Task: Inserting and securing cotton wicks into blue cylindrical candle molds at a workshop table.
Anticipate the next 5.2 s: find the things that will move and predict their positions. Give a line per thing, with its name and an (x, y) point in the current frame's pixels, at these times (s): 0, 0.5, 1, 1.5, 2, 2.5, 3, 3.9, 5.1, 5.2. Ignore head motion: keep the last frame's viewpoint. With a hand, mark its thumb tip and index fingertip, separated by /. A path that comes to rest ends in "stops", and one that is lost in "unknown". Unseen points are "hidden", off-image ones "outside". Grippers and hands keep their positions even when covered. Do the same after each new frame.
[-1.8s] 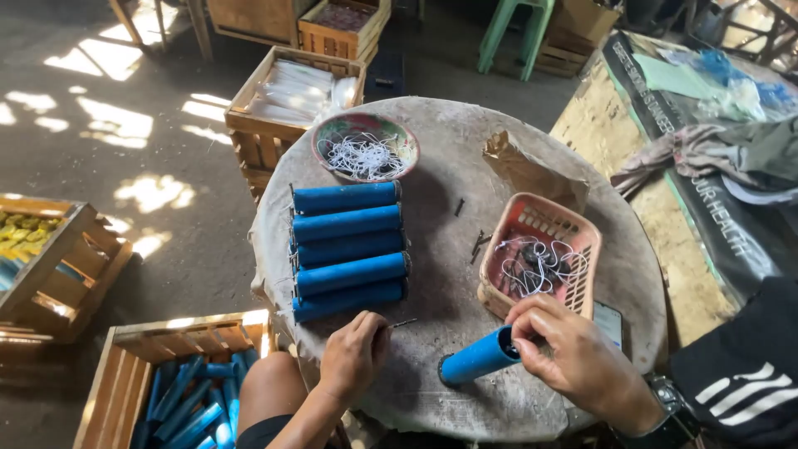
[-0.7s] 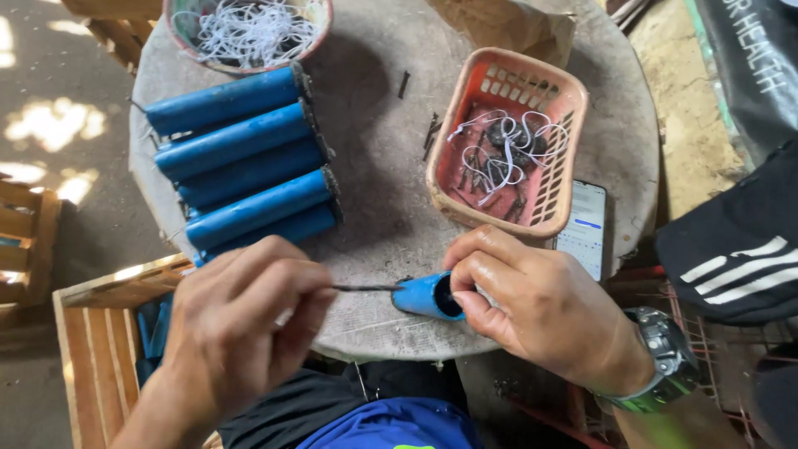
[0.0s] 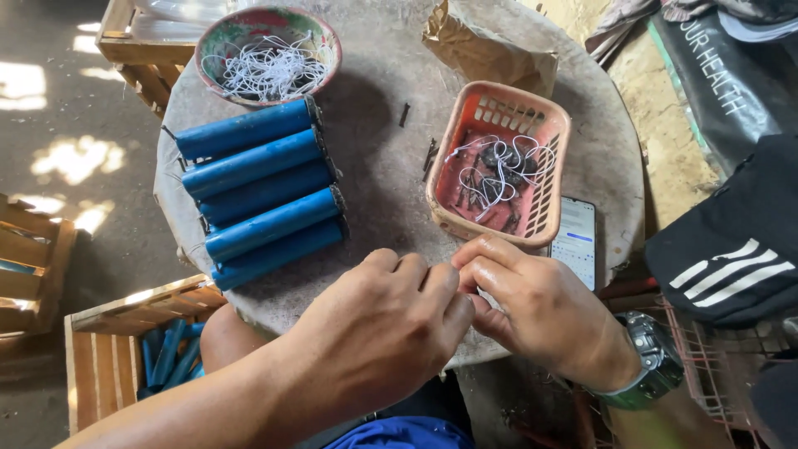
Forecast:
blue cylindrical candle mold: (444, 292) (451, 292) (454, 287) (457, 283) (457, 313) (452, 308) (458, 310) (458, 333) stops
left hand: (446, 305)/(435, 316) (434, 308)/(430, 319) (442, 306)/(434, 317) (445, 299)/(437, 310) (436, 299)/(433, 303) (428, 307)/(425, 306) (428, 311)/(426, 311) (432, 318)/(436, 308) (436, 331)/(437, 318) (441, 333)/(434, 319)
right hand: (452, 305)/(465, 294) (451, 307)/(458, 303) (452, 300)/(458, 292) (461, 295)/(469, 293) (452, 302)/(461, 294) (463, 305)/(453, 305) (491, 327)/(463, 311) (484, 333)/(458, 320) (495, 342)/(502, 338) (492, 343)/(498, 342)

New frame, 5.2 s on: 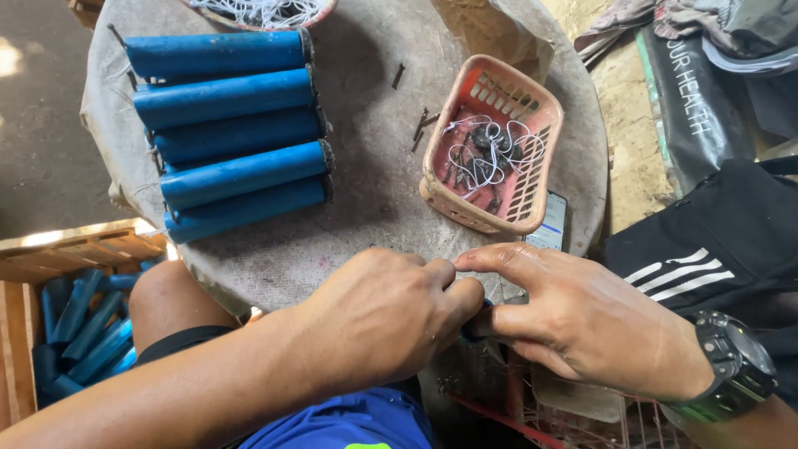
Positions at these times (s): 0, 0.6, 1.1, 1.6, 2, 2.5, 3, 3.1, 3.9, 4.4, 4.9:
blue cylindrical candle mold: (476, 324) (467, 341) (470, 307) (464, 307) (475, 305) (484, 326) (476, 326) (476, 327) (471, 300) (468, 298) (459, 300)
left hand: (460, 319)/(453, 304) (463, 322)/(453, 313) (447, 330)/(450, 316) (452, 341)/(452, 327) (456, 336)/(454, 324) (467, 316)/(449, 313) (462, 313)/(443, 313) (463, 316)/(441, 315) (450, 309)/(432, 298) (441, 302)/(426, 307) (448, 286)/(436, 280)
right hand: (510, 333)/(520, 333) (496, 346)/(466, 325) (502, 347)/(492, 329) (502, 352)/(480, 334) (504, 347)/(503, 330) (504, 334)/(502, 322) (495, 326)/(467, 322) (495, 325)/(477, 321) (501, 309)/(486, 288) (485, 311)/(485, 303) (489, 312)/(497, 306)

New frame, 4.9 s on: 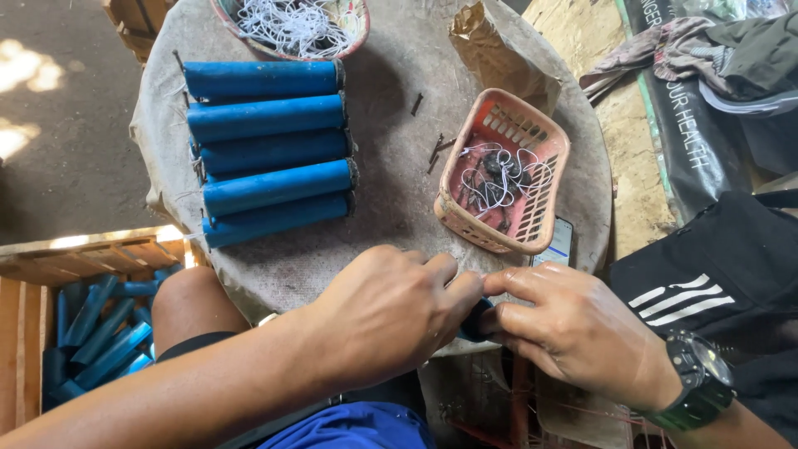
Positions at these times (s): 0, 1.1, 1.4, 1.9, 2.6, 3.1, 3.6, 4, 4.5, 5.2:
blue cylindrical candle mold: (475, 321) (492, 314) (500, 312) hidden hidden hidden (491, 319) (489, 310) (486, 303) (498, 300)
left hand: (466, 307)/(455, 300) (477, 330)/(469, 327) (491, 337)/(476, 337) (483, 326)/(473, 334) (481, 330)/(470, 346) (476, 329)/(470, 326) (483, 303)/(452, 321) (483, 310)/(452, 323) (478, 304)/(445, 318) (471, 317)/(464, 325)
right hand: (502, 334)/(511, 329) (511, 338)/(496, 323) (511, 335)/(502, 324) (512, 337)/(508, 327) (509, 342)/(506, 326) (509, 340)/(495, 322) (509, 332)/(501, 318) (505, 329)/(489, 303) (503, 323)/(489, 306) (524, 337)/(510, 318)

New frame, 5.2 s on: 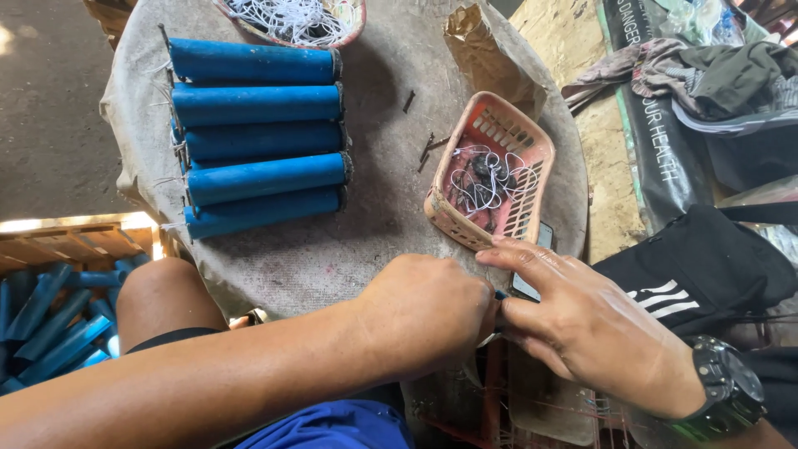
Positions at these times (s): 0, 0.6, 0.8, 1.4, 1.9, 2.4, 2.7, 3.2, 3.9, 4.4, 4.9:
blue cylindrical candle mold: (499, 299) (492, 300) (486, 300) (477, 320) (486, 331) hidden hidden hidden (480, 302) (481, 313) (478, 311)
left hand: (472, 316)/(463, 324) (468, 314)/(459, 317) (461, 302)/(451, 304) (454, 328)/(439, 338) (461, 336)/(445, 350) (473, 338)/(463, 343) (476, 341)/(470, 344) (475, 321)/(472, 322) (460, 307)/(446, 320) (467, 315)/(448, 325) (458, 313)/(437, 328)
right hand: (523, 336)/(512, 318) (502, 335)/(494, 329) (500, 326)/(492, 326) (489, 344)/(486, 338) (496, 359)/(490, 348) (506, 351)/(507, 348) (518, 358)/(498, 346) (512, 338)/(512, 332) (486, 318)/(483, 304) (488, 337)/(485, 328) (494, 332)/(493, 335)

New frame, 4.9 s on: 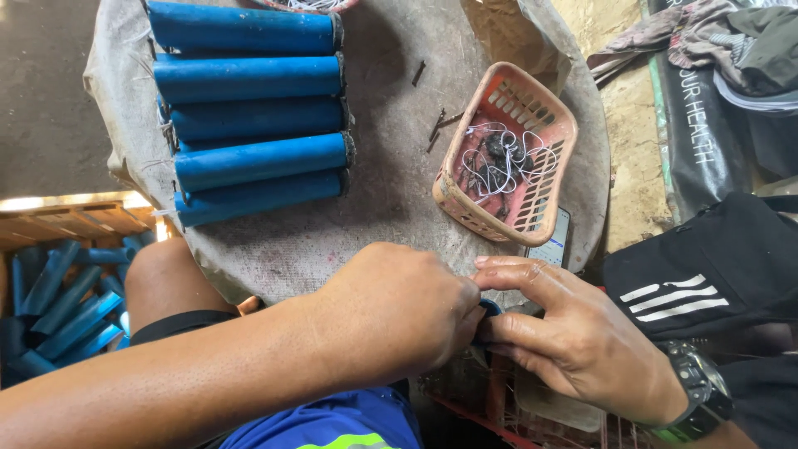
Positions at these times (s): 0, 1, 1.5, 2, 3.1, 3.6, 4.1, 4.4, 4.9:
blue cylindrical candle mold: (487, 314) (561, 299) (611, 273) (612, 301) (512, 279) (527, 261) (551, 244) (572, 230) (657, 267)
black base disc with white wick: (407, 276) (407, 276) (407, 276) (407, 276) hidden hidden (412, 287) (425, 286) (419, 290)
left hand: (465, 315)/(441, 329) (498, 132)/(487, 127) (498, 138)/(489, 139) (540, 128)/(531, 110) (457, 297)/(451, 255) (472, 281)/(450, 244) (444, 243)/(434, 187) (429, 224)/(409, 170) (459, 210)/(448, 213)
right hand: (504, 339)/(502, 342) (523, 346)/(518, 344) (561, 331)/(541, 312) (571, 351)/(553, 343) (477, 303)/(511, 246) (423, 294)/(430, 281) (431, 276)/(434, 281) (457, 274)/(447, 275) (440, 277)/(443, 258)

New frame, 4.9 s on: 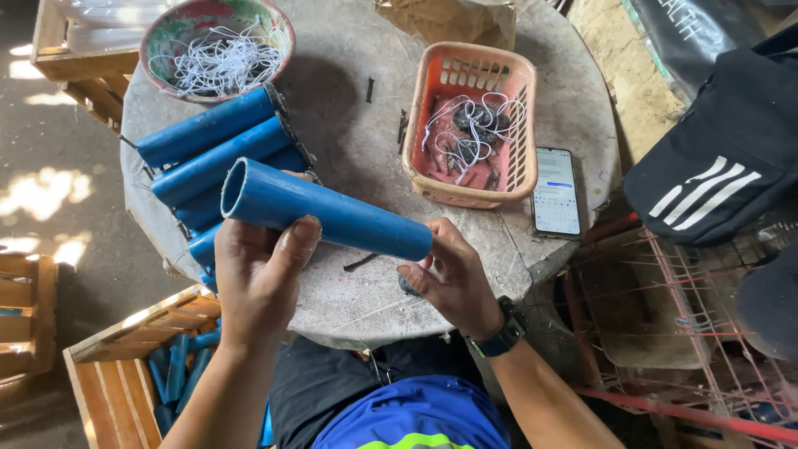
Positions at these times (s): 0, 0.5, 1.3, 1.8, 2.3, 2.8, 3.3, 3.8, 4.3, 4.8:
blue cylindrical candle mold: (324, 213) (352, 246) (361, 272) stops
black base disc with white wick: (410, 283) (411, 277) (401, 285) (404, 294) (356, 299) (396, 321) (344, 324) (225, 270) (152, 189) (274, 194)
left hand: (317, 212)/(317, 217) (375, 267)/(348, 234) (282, 253)/(299, 213) (339, 323)/(349, 305) (337, 307)/(372, 319) (360, 285)/(429, 302) (299, 305)/(364, 281) (211, 277)/(211, 237) (153, 198)/(125, 150) (285, 210)/(275, 158)
right hand: (403, 266)/(401, 248) (451, 251)/(441, 247) (428, 251)/(412, 257) (435, 250)/(418, 248) (396, 266)/(367, 255) (403, 322)/(355, 324) (447, 274)/(403, 273) (443, 239)/(434, 230) (390, 253)/(373, 250) (378, 255)/(379, 258)

